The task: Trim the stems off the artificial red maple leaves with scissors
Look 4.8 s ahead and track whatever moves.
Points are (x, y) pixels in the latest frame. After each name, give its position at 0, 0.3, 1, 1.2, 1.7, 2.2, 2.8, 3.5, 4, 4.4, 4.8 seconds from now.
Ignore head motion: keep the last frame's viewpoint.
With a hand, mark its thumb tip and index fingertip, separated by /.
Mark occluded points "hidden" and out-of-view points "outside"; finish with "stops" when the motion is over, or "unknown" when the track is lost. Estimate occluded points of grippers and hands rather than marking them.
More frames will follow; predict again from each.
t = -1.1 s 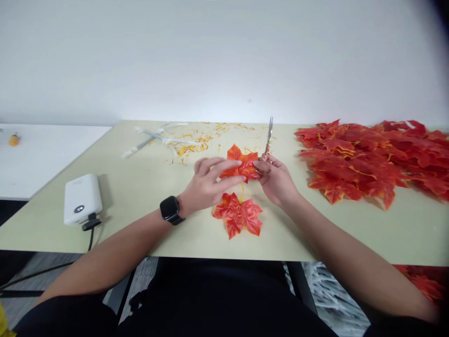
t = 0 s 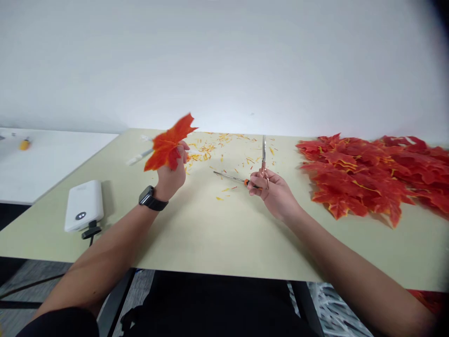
small metal scissors: (264, 163) (266, 162) (273, 158) (271, 158) (267, 160) (266, 161) (260, 166) (241, 177) (239, 179) (237, 182) (237, 183)
pair of red maple leaves: (170, 150) (170, 145) (158, 141) (161, 141) (223, 194) (223, 199) (222, 202) (216, 206) (215, 213) stops
left hand: (184, 143)/(188, 154) (182, 138)/(188, 151) (170, 132)/(177, 145) (176, 135)/(181, 145) (234, 185)/(235, 196) (237, 190)/(237, 203) (230, 176)/(229, 179) (226, 175)/(220, 182) (228, 174)/(223, 186) (229, 175)/(226, 184) (229, 176)/(223, 187)
right hand: (251, 179)/(261, 183) (253, 176)/(263, 181) (258, 173)/(269, 176) (258, 173)/(269, 177) (259, 169)/(263, 178) (255, 176)/(264, 181) (250, 179)/(260, 183) (243, 190)/(259, 193) (243, 192)/(258, 194) (242, 194)/(255, 196) (240, 196)/(255, 198)

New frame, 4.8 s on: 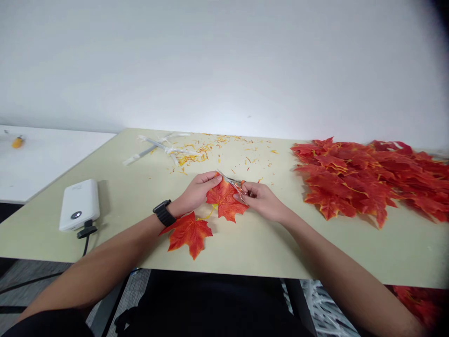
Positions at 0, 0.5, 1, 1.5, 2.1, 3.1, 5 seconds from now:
small metal scissors: (234, 183) (233, 185) (233, 186) (232, 185) (248, 170) (250, 167) (347, 155)
pair of red maple leaves: (209, 214) (209, 214) (209, 215) (208, 215) (211, 214) (218, 211) hidden
left hand: (225, 177)/(220, 187) (226, 178)/(220, 187) (225, 177)/(218, 186) (226, 177)/(219, 187) (227, 176)/(216, 188) (215, 166)/(222, 185) (228, 183)/(226, 180)
right hand: (236, 197)/(251, 198) (236, 198)/(251, 200) (235, 198)/(250, 201) (235, 198)/(249, 203) (242, 178)/(253, 191) (242, 181)/(248, 190) (331, 168)/(327, 171)

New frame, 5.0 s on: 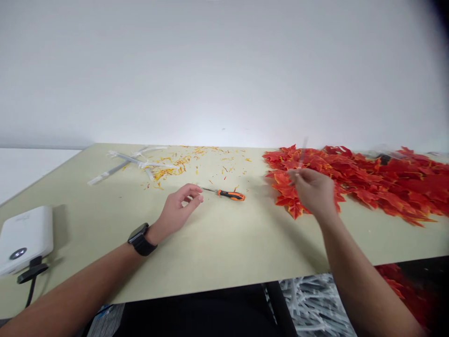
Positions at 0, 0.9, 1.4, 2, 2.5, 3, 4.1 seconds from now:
small metal scissors: (300, 163) (171, 180) (172, 179) (173, 179) (173, 178) (174, 178) (160, 173)
pair of yellow-edged red maple leaves: hidden hidden hidden (285, 136) (300, 119) (311, 114) (198, 180)
pair of red maple leaves: hidden hidden hidden hidden (291, 151) (292, 144) (187, 156)
left hand: (203, 195)/(201, 193) (188, 185)/(189, 186) (187, 184)/(188, 186) (188, 184)/(188, 187) (190, 185)/(189, 188) (190, 185)/(189, 189) (178, 177)/(179, 182)
right hand: (290, 174)/(288, 177) (206, 191)/(201, 188) (285, 153)/(281, 156) (293, 147)/(288, 144) (303, 139)/(298, 130) (305, 131)/(304, 127) (195, 166)/(194, 164)

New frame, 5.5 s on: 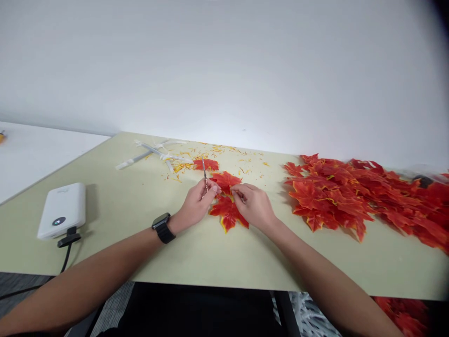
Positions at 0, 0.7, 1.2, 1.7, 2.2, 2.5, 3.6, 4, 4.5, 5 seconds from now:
small metal scissors: (206, 177) (218, 190) (214, 183) (221, 188) (214, 185) (214, 187) (253, 172) (253, 171) (260, 168) (258, 167)
pair of yellow-edged red maple leaves: (228, 211) (228, 211) (228, 211) (228, 211) (228, 211) (228, 211) (228, 211) (235, 211) (217, 176) (207, 177)
left hand: (216, 186)/(218, 190) (232, 207)/(230, 196) (222, 195)/(226, 188) (227, 212)/(220, 191) (223, 197)/(221, 194) (227, 199)/(221, 198) (214, 219)/(234, 210) (223, 211)/(232, 211) (204, 174)/(205, 179) (187, 160)/(186, 166)
right hand: (236, 194)/(230, 195) (227, 208)/(223, 211) (211, 228)/(195, 218) (205, 233)/(180, 222) (231, 206)/(220, 200) (229, 200)/(224, 200) (247, 175)/(251, 188) (246, 176)/(250, 188) (251, 172)/(252, 184) (250, 174)/(250, 183)

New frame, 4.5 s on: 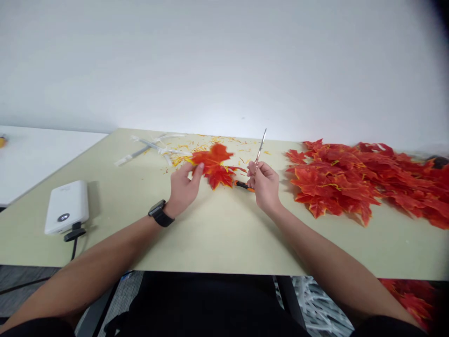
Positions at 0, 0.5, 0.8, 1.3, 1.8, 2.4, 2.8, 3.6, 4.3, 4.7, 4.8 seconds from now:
small metal scissors: (258, 155) (257, 155) (253, 156) (240, 164) (244, 161) (239, 163) (234, 168) (244, 163) (239, 164) (236, 166) (232, 170)
pair of yellow-edged red maple leaves: (215, 167) (203, 167) (219, 191) (225, 205) (226, 202) (225, 207) (228, 213) (232, 190) (227, 201) (230, 206) (230, 209)
left hand: (201, 165)/(203, 170) (183, 152)/(183, 158) (205, 164)/(198, 177) (217, 174)/(209, 186) (203, 165)/(209, 175) (220, 195)/(226, 171) (224, 201)/(227, 178) (214, 175)/(213, 175) (215, 180)/(212, 181) (217, 182)/(215, 173) (217, 182)/(216, 169)
right hand: (249, 160)/(251, 173) (248, 162)/(249, 172) (245, 163)/(243, 171) (235, 171)/(236, 179) (238, 172)/(240, 177) (235, 174)/(237, 180) (230, 178)/(234, 184) (237, 169)/(242, 177) (234, 172)/(238, 182) (231, 177)/(238, 185) (228, 180)/(236, 187)

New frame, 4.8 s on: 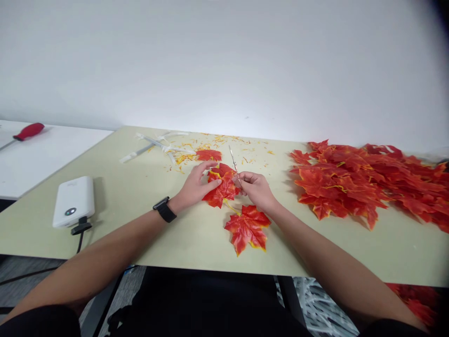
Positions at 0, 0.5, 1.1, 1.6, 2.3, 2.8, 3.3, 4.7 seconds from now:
small metal scissors: (236, 168) (227, 171) (224, 178) (224, 178) (223, 179) stops
pair of yellow-edged red maple leaves: (234, 208) (234, 215) (228, 202) (226, 203) (226, 204) (226, 205) (226, 206) (227, 208)
left hand: (221, 181)/(220, 168) (224, 181)/(224, 182) (215, 170)/(215, 175) (213, 169)/(214, 173) (215, 171)/(215, 177) (215, 172)/(213, 178) stops
right hand: (232, 179)/(239, 186) (228, 183)/(237, 191) (227, 189)/(237, 192) (229, 190)/(236, 193) (229, 192)/(235, 195) stops

